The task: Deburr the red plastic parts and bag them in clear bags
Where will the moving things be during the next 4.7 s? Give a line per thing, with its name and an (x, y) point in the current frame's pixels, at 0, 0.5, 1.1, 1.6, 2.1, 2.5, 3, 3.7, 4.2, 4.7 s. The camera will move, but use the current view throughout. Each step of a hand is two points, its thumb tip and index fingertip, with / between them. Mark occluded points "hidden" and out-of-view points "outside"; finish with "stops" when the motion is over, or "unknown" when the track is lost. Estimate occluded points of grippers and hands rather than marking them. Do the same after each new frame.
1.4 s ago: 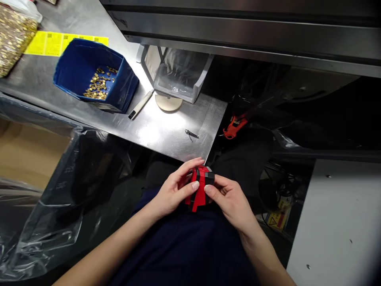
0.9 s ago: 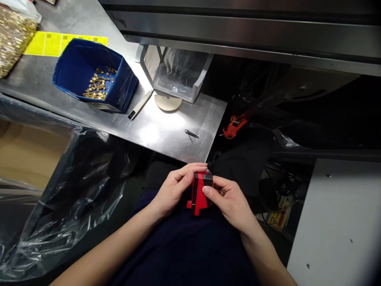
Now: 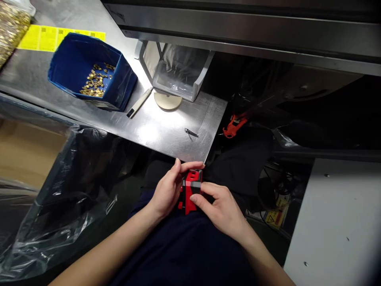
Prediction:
red and black plastic part: (191, 191) (196, 187) (199, 181) (198, 187) (199, 197) (200, 183) (199, 184) (149, 194) (131, 223) (139, 212)
beige half-round deburring pad: (167, 100) (167, 100) (167, 100) (167, 100) (167, 100) (167, 100) (167, 100) (167, 100) (164, 107) (186, 159)
left hand: (182, 160)/(203, 167) (195, 173)/(201, 165) (193, 172)/(195, 156) (201, 210)/(204, 170) (194, 182)/(206, 176) (205, 203)/(200, 166) (171, 160)/(195, 162) (140, 176)/(159, 167) (120, 207)/(141, 187) (127, 198)/(153, 178)
right hand: (192, 197)/(194, 205) (206, 181)/(193, 175) (194, 204)/(192, 202) (193, 207)/(194, 210) (199, 191)/(202, 203) (214, 172)/(202, 175) (215, 177)/(208, 172) (172, 208)/(150, 210) (160, 114)/(162, 100) (187, 159)/(190, 157)

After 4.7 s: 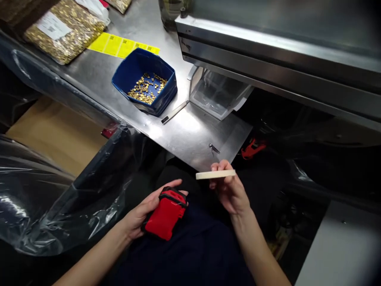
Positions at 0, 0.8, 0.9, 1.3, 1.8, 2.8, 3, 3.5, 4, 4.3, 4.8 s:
red and black plastic part: (166, 214) (186, 211) (187, 211) (188, 215) (189, 213) (185, 216) (184, 217) (181, 215) (184, 217) stops
beige half-round deburring pad: (215, 174) (224, 204) (220, 220) (213, 231) (196, 224) (186, 222) (193, 228) (188, 223) (189, 217) (193, 220) (194, 221)
left hand: (160, 198)/(178, 184) (186, 188)/(197, 186) (187, 187)/(198, 187) (190, 191)/(201, 190) (189, 185)/(202, 194) (187, 188)/(197, 198) (186, 187)/(196, 196) (186, 189)/(198, 198) (188, 191)/(198, 199) stops
right hand: (225, 177)/(221, 173) (223, 215)/(226, 207) (225, 232)/(223, 222) (219, 236)/(208, 228) (200, 229)/(205, 232) (193, 229)/(198, 235) (194, 228)/(197, 234) (193, 230)/(195, 233) (197, 228)/(198, 230) (198, 226)/(199, 230) (198, 229)/(199, 231)

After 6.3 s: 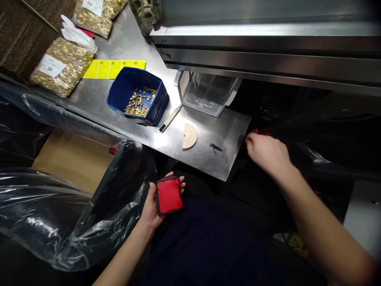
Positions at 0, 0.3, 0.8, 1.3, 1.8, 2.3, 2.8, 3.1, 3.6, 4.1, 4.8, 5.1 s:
red and black plastic part: (168, 195) (172, 193) (182, 199) (184, 200) (189, 205) (217, 173) (224, 167) (219, 164) (223, 167) stops
orange air blow gun: (260, 133) (252, 145) (231, 195) (209, 204) (242, 201) (249, 142) (252, 141) (260, 138) stops
clear plastic bag: hidden hidden hidden hidden hidden hidden hidden hidden hidden (214, 123) (243, 148) (251, 160)
left hand: (153, 180)/(173, 174) (157, 178)/(173, 173) (173, 192)/(177, 178) (182, 199)/(179, 178) (190, 221)/(194, 184) (214, 163)/(211, 154) (215, 158)/(214, 150) (210, 155)/(210, 147) (214, 79)/(208, 79) (202, 108)/(199, 116) (226, 146)/(222, 151) (237, 155)/(231, 160)
right hand: (246, 141)/(246, 142) (257, 141)/(248, 138) (243, 198)/(240, 196) (221, 212)/(221, 206) (251, 207)/(259, 207) (253, 139)/(251, 133) (259, 138)/(253, 129) (276, 157)/(276, 146) (280, 160)/(274, 156) (251, 148)/(244, 146) (227, 168)/(233, 155) (236, 165)/(231, 166)

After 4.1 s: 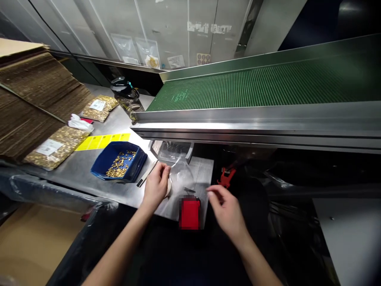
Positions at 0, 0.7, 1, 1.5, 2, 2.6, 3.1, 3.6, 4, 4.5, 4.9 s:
red and black plastic part: (190, 214) (190, 214) (190, 214) (190, 214) (190, 214) (190, 214) (207, 223) (197, 245) (197, 252) (195, 257) (189, 253)
clear plastic bag: (180, 176) (202, 195) (210, 205) (201, 210) (183, 223) (175, 266) (177, 240) (189, 230) (193, 236) (191, 245) (188, 246)
left hand: (169, 168)/(169, 173) (189, 196)/(189, 200) (197, 202)/(197, 208) (185, 208)/(185, 213) (172, 228)/(165, 238) (163, 254)/(157, 266) (167, 232)/(154, 259) (176, 241)/(172, 253) (186, 250)/(190, 246) (192, 256)/(188, 256) (186, 256)/(186, 265)
right hand: (211, 193)/(208, 191) (188, 217)/(197, 202) (197, 212)/(196, 214) (210, 214)/(217, 226) (194, 216)/(196, 223) (193, 229)/(189, 232) (211, 243)/(210, 227) (203, 248)/(203, 256) (201, 258)/(203, 264) (196, 270)/(197, 273) (194, 270)/(192, 273)

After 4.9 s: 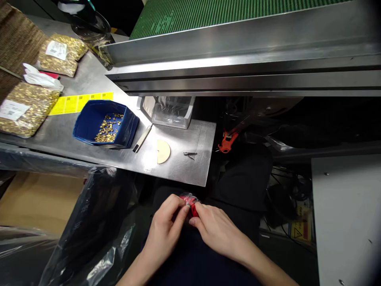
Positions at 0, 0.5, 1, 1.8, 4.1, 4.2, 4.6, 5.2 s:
red and black plastic part: (190, 207) (187, 206) (189, 204) (187, 222) hidden hidden hidden hidden
clear plastic bag: (189, 201) (187, 204) (192, 201) (191, 221) hidden hidden hidden hidden
left hand: (188, 209)/(188, 215) (194, 227)/(192, 188) (189, 214)/(190, 184) (191, 226)/(189, 198) (97, 133)/(95, 130) (113, 127)/(110, 124) (112, 126)/(109, 124) (136, 157)/(140, 148)
right hand: (195, 218)/(194, 220) (199, 190)/(191, 206) (210, 187)/(210, 192) (202, 180)/(204, 183) unknown

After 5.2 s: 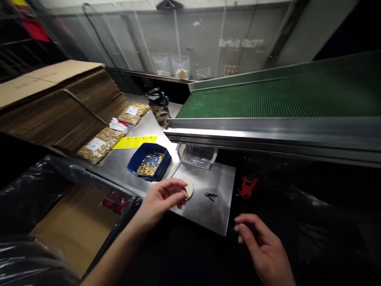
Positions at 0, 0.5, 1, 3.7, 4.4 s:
small brass insert: hidden (225, 227) (242, 223) hidden hidden
left hand: (184, 192)/(184, 184) (224, 229)/(222, 225) (229, 224)/(229, 220) unknown
right hand: (240, 227)/(235, 223) (230, 229)/(228, 232) (242, 222)/(236, 222) unknown

